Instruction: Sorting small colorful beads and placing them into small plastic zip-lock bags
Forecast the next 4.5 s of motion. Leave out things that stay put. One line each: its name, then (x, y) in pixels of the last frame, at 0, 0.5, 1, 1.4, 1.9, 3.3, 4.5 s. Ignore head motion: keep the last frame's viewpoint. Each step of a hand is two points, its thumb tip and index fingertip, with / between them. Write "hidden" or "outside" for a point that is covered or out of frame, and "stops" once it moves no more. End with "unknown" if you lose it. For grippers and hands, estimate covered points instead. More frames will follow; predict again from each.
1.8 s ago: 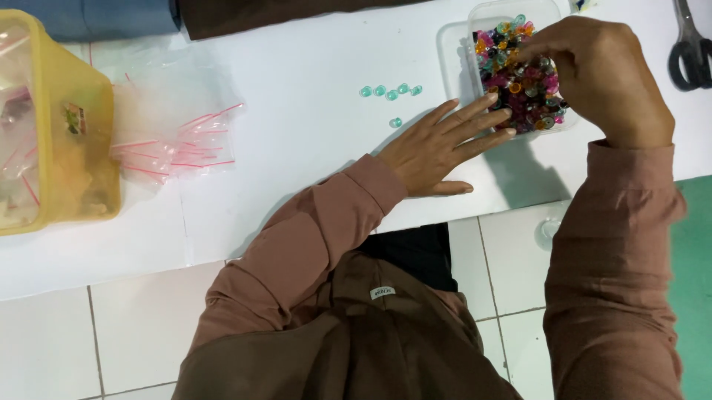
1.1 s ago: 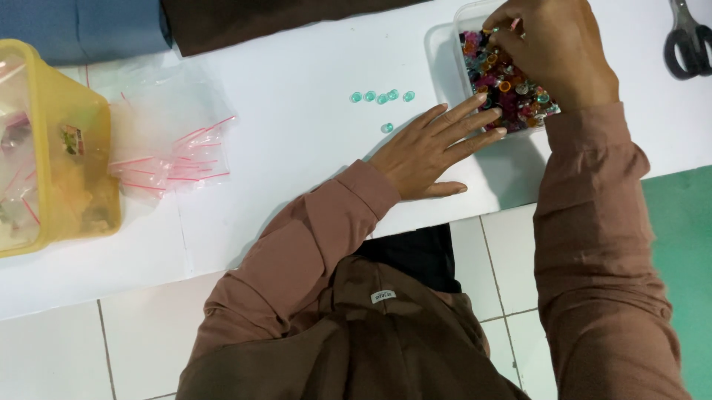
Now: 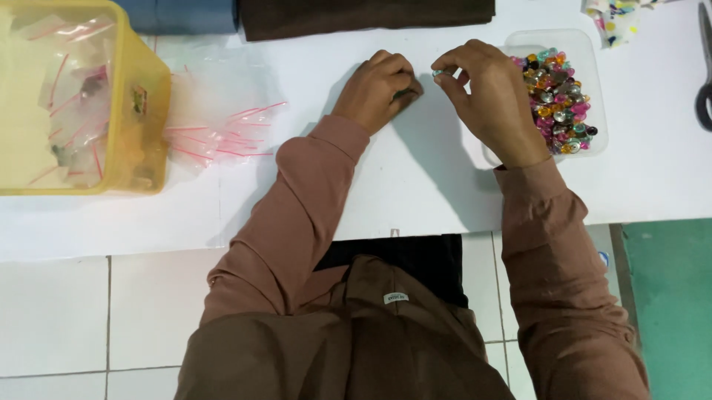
bunch of teal beads: (406, 95) (391, 85) (389, 88) (390, 89) (388, 87) (398, 87) (385, 90)
left hand: (415, 95)/(418, 92) (381, 109)/(382, 55) (380, 105)/(387, 58) (382, 101)/(397, 65) (375, 98)/(383, 52) (362, 94)/(370, 53) (374, 100)/(385, 69)
right hand: (440, 75)/(437, 70) (413, 72)/(392, 60) (406, 83)/(391, 68) (405, 82)/(393, 57) (388, 106)/(385, 79) (404, 98)/(393, 63) (399, 95)/(389, 78)

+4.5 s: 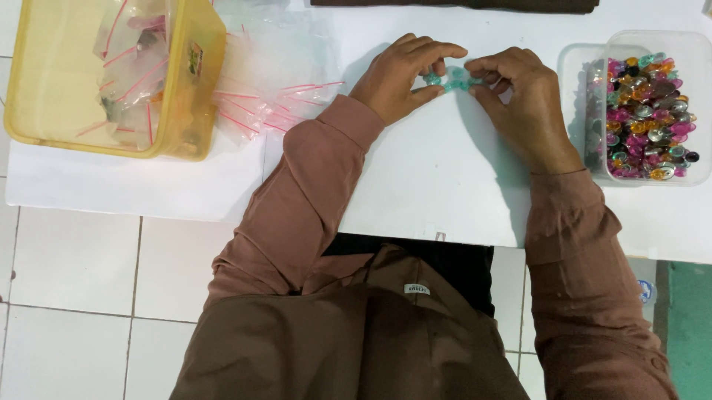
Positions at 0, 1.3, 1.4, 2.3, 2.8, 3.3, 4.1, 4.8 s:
small clear zip-lock bag: hidden hidden hidden hidden (258, 125) (228, 88) (437, 34) (428, 49)
left hand: (441, 90)/(464, 57) (444, 91)/(463, 53) (444, 91)/(463, 54) (409, 128)/(418, 85) (266, 145)/(243, 129) (259, 151)/(245, 136) (425, 39)/(436, 37) (435, 57)/(416, 52)
right hand: (471, 88)/(466, 68) (462, 88)/(462, 63) (463, 89)/(463, 62) (456, 92)/(464, 62) (262, 117)/(241, 78) (244, 79)/(241, 80) (453, 40)/(447, 38) (442, 54)/(441, 53)

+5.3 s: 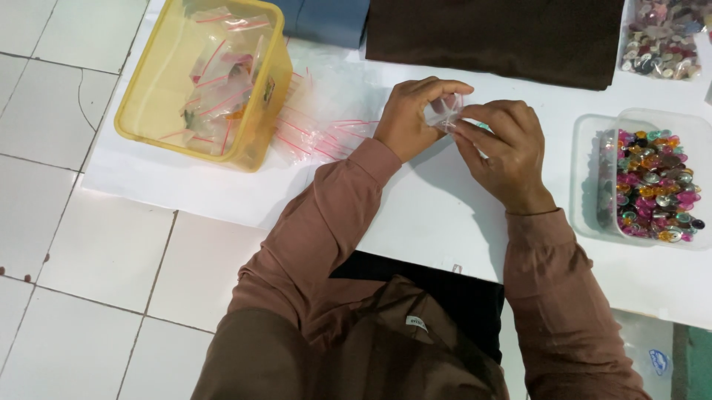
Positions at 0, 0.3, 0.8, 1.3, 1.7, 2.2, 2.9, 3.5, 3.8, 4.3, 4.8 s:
small clear zip-lock bag: (444, 111) (445, 114) (458, 112) (453, 113) (446, 93) (458, 96) (459, 107) (460, 121) (461, 126) (466, 108) (471, 100)
bunch of teal beads: (481, 128) (481, 128) (481, 128) (481, 128) (481, 128) (488, 128) (499, 129) (490, 122) (493, 128) (507, 132) (488, 127)
left hand: (455, 124)/(469, 94) (457, 125)/(466, 102) (467, 121)/(474, 89) (464, 117)/(474, 89) (459, 100)/(459, 66) (469, 107)/(472, 76) (471, 117)/(475, 87) (477, 135)/(483, 101) (483, 138)/(482, 111) (479, 119)/(482, 86) (483, 112)/(488, 76)
right hand: (452, 124)/(454, 122) (445, 136)/(456, 113) (470, 115)/(467, 101) (468, 121)/(467, 103) (469, 127)/(485, 88) (478, 133)/(467, 117) (492, 124)/(484, 113) (502, 110)/(489, 103) (501, 114)/(486, 106) (541, 108)/(532, 84) (500, 137)/(478, 129)

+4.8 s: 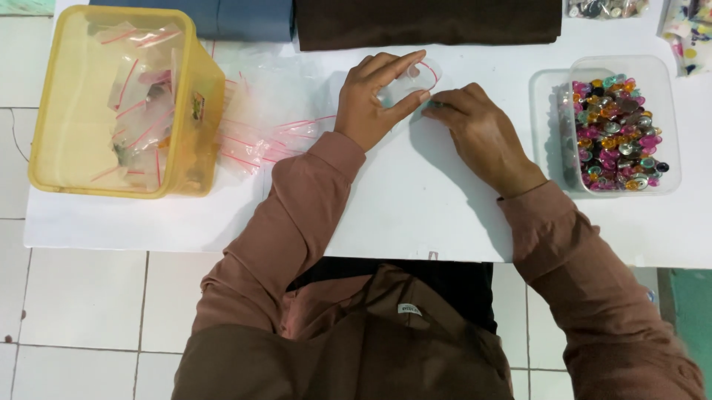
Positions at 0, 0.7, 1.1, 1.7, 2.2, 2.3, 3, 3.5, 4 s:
small clear zip-lock bag: (412, 81) (429, 95) (423, 89) (424, 92) (426, 109) (426, 114) (430, 107) (433, 99) (429, 108)
bunch of teal beads: (436, 106) (442, 83) (406, 101) (410, 118) (423, 137) (421, 141) (413, 124) (429, 122) (424, 117)
left hand: (426, 92)/(423, 53) (438, 109)/(440, 71) (435, 100)/(434, 64) (435, 105)/(435, 69) (423, 98)/(445, 81) (421, 103)/(444, 84) (440, 129)/(440, 95) (436, 108)/(431, 94) (427, 93)/(427, 97)
right hand: (452, 114)/(427, 109) (459, 77)/(452, 78) (482, 71)/(465, 56) (466, 78)/(461, 72) (464, 90)/(461, 54) (453, 93)/(441, 71) (455, 85)/(457, 89) (455, 87)/(457, 93) (446, 93)/(449, 100)

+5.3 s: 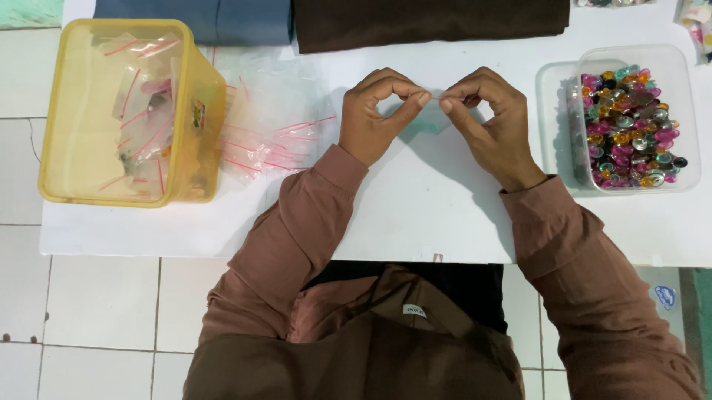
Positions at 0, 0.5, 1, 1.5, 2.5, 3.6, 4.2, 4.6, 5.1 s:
small clear zip-lock bag: (427, 111) (429, 112) (448, 82) (413, 88) (439, 109) (426, 109) (424, 105) (449, 68) (438, 69)
bunch of teal beads: (422, 122) (426, 123) (441, 94) (408, 69) (425, 111) (419, 124) (413, 122) (436, 100) (429, 101)
left hand: (426, 96)/(422, 103) (428, 99)/(425, 104) (407, 81)/(413, 57) (401, 71)/(385, 29) (446, 126)/(437, 65) (422, 94)/(421, 87) (415, 87)/(412, 90) (426, 107)/(422, 68) (415, 104)/(409, 68)
right hand: (442, 97)/(445, 103) (446, 98)/(449, 106) (475, 73)/(476, 74) (435, 111)/(429, 112) (462, 93)/(458, 91) (445, 99)/(449, 103) (431, 119)/(437, 100) (452, 89)/(453, 88) (425, 108)/(433, 102)

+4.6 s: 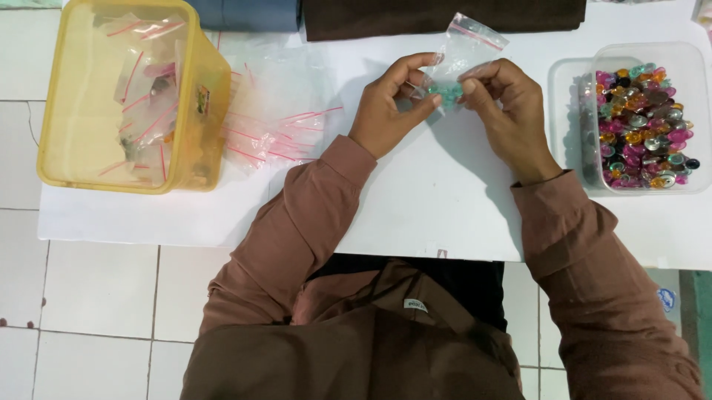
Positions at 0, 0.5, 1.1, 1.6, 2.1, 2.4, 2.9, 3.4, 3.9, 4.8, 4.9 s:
small clear zip-lock bag: (462, 61) (451, 61) (115, 78) (128, 115) (140, 132) (140, 132) hidden hidden hidden hidden hidden
bunch of teal beads: (447, 93) (440, 94) (144, 100) (117, 141) (128, 148) (128, 148) hidden hidden hidden hidden hidden
left hand: (437, 100)/(435, 59) (426, 97)/(421, 59) (108, 112)/(33, 84) (108, 120)/(94, 82) (544, 198)/(594, 161) (581, 204)/(629, 188) (576, 200)/(631, 187) (578, 193)/(626, 187) (579, 190)/(625, 186) (618, 189)/(657, 160) (627, 156)/(661, 142)
right hand: (465, 82)/(465, 82) (436, 101)/(444, 95) (153, 115)/(137, 76) (224, 179)/(178, 123) (654, 138)/(639, 96) (669, 167)/(649, 132) (686, 89)/(664, 59) (620, 113)/(615, 88) (606, 101)/(605, 83) outside outside

